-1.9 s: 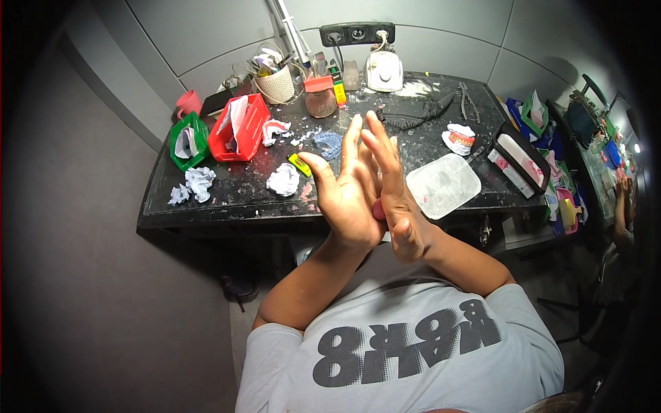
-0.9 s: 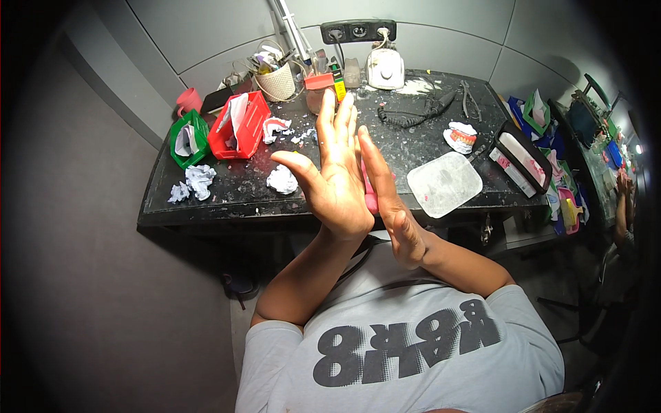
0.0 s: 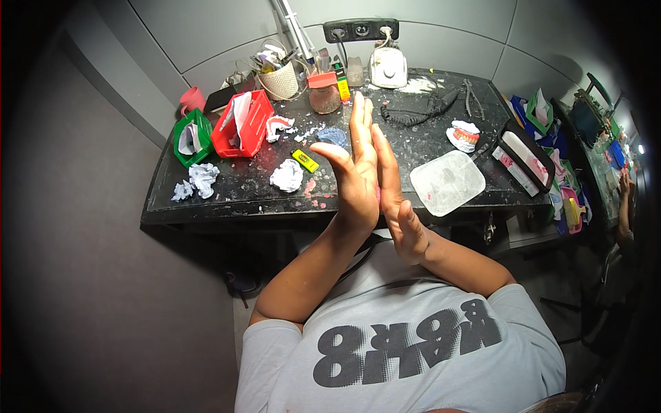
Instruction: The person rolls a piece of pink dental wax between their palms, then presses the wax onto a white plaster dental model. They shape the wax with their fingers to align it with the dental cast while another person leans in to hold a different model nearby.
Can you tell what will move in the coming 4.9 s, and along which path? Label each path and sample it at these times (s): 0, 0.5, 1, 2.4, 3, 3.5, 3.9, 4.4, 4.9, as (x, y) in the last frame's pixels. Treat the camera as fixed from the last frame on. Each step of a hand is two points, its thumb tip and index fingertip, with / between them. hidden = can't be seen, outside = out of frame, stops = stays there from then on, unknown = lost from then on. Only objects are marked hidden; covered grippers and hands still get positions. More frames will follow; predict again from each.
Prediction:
pink wax ball: (378, 194) (404, 193) (409, 189) (389, 187) (381, 190) (385, 194) (388, 198) hidden hidden
left hand: (299, 152)/(362, 95) (332, 186)/(382, 122) (333, 204)/(391, 127) (291, 194)/(359, 114) (316, 166)/(361, 108) (334, 180)/(376, 116) (303, 165)/(363, 106) (300, 155)/(368, 107) (312, 153)/(378, 110)
right hand: (413, 208)/(380, 132) (438, 152)/(410, 92) (434, 124)/(416, 89) (407, 150)/(383, 116) (422, 190)/(396, 111) (424, 173)/(399, 98) (408, 215)/(396, 108) (384, 227)/(385, 115) (375, 255)/(360, 133)

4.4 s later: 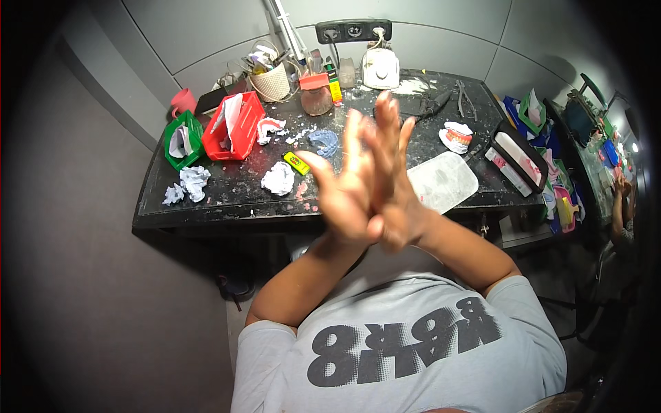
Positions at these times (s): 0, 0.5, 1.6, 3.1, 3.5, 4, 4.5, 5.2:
left hand: (291, 158)/(360, 108) (304, 156)/(370, 112) (297, 170)/(359, 124) (310, 169)/(380, 115) (294, 151)/(370, 108) (299, 183)/(342, 131) (307, 175)/(359, 138) (279, 160)/(325, 125)
right hand: (378, 231)/(378, 117) (369, 260)/(353, 136) (370, 254)/(354, 128) (387, 277)/(360, 156) (372, 306)/(317, 200) (363, 292)/(312, 205) (355, 308)/(304, 216) (337, 258)/(312, 152)

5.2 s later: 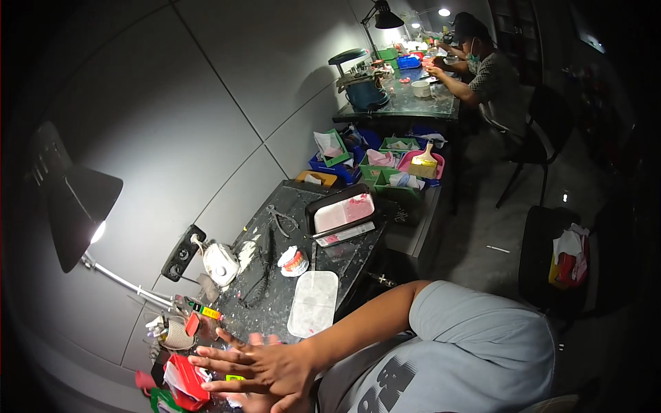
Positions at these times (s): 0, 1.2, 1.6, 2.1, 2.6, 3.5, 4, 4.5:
right hand: outside/(212, 392) outside outside outside outside outside outside/(206, 403) outside/(202, 353)

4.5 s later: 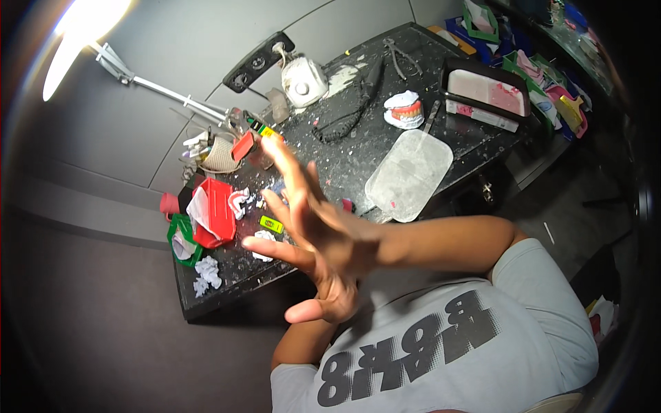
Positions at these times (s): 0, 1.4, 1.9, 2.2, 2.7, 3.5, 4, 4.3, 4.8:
pink wax ball: hidden (309, 257) (296, 254) (289, 252) hidden hidden hidden hidden hidden
left hand: (257, 324)/(218, 238) (312, 261)/(210, 217) (250, 296)/(219, 181) (235, 280)/(217, 175) (235, 254)/(242, 159) (238, 239)/(260, 160) unknown
right hand: (282, 304)/(249, 197) (315, 292)/(253, 164) (329, 295)/(275, 144) (326, 298)/(259, 151) (310, 284)/(249, 157) (314, 298)/(244, 192) (302, 281)/(255, 198) (301, 282)/(255, 202) (329, 338)/(259, 263)

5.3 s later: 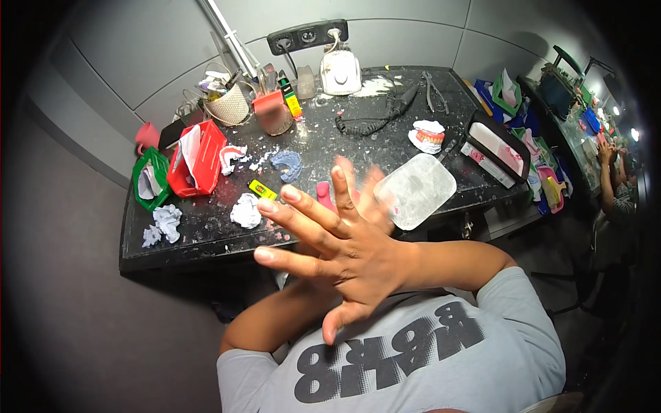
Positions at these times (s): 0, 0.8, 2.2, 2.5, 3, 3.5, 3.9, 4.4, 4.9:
pink wax ball: hidden hidden (341, 235) (358, 209) (347, 192) (398, 162) (430, 163) (422, 158) (429, 157)
black smartphone: (171, 132) (171, 132) (171, 132) (171, 132) (171, 132) (168, 118) (174, 116) (170, 123) (173, 122)
left hand: (303, 215)/(337, 159) (286, 198)/(346, 161) (254, 194)/(312, 167) (170, 191)/(216, 148) (113, 131)/(116, 126) (186, 136)/(186, 117) (182, 142)/(188, 123) (176, 150)/(184, 120) (184, 147)/(189, 117)
right hand: (326, 324)/(267, 224) (333, 299)/(286, 204) (336, 251)/(321, 185) (364, 204)/(333, 202) (355, 172)/(325, 190) (409, 153)/(380, 150) (437, 153)/(412, 147) (427, 150)/(406, 142) (435, 148)/(413, 143)

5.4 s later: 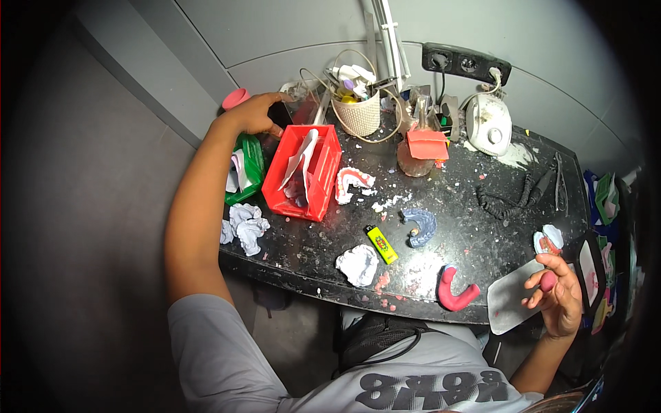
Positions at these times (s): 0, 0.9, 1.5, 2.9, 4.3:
pink wax ball: (548, 281) (541, 290) (544, 293) (524, 291) (526, 289)
black smartphone: (279, 115) (278, 117) (275, 117) (345, 150) (345, 150)
left hand: (278, 137)/(291, 100) (274, 135)/(284, 99) (270, 130)/(279, 98) (498, 297)/(520, 278) (495, 305)/(515, 285)
right hand: (558, 281)/(540, 253) (546, 293)/(534, 275) (548, 296)/(536, 278) (510, 315)/(530, 282) (511, 319)/(526, 279)

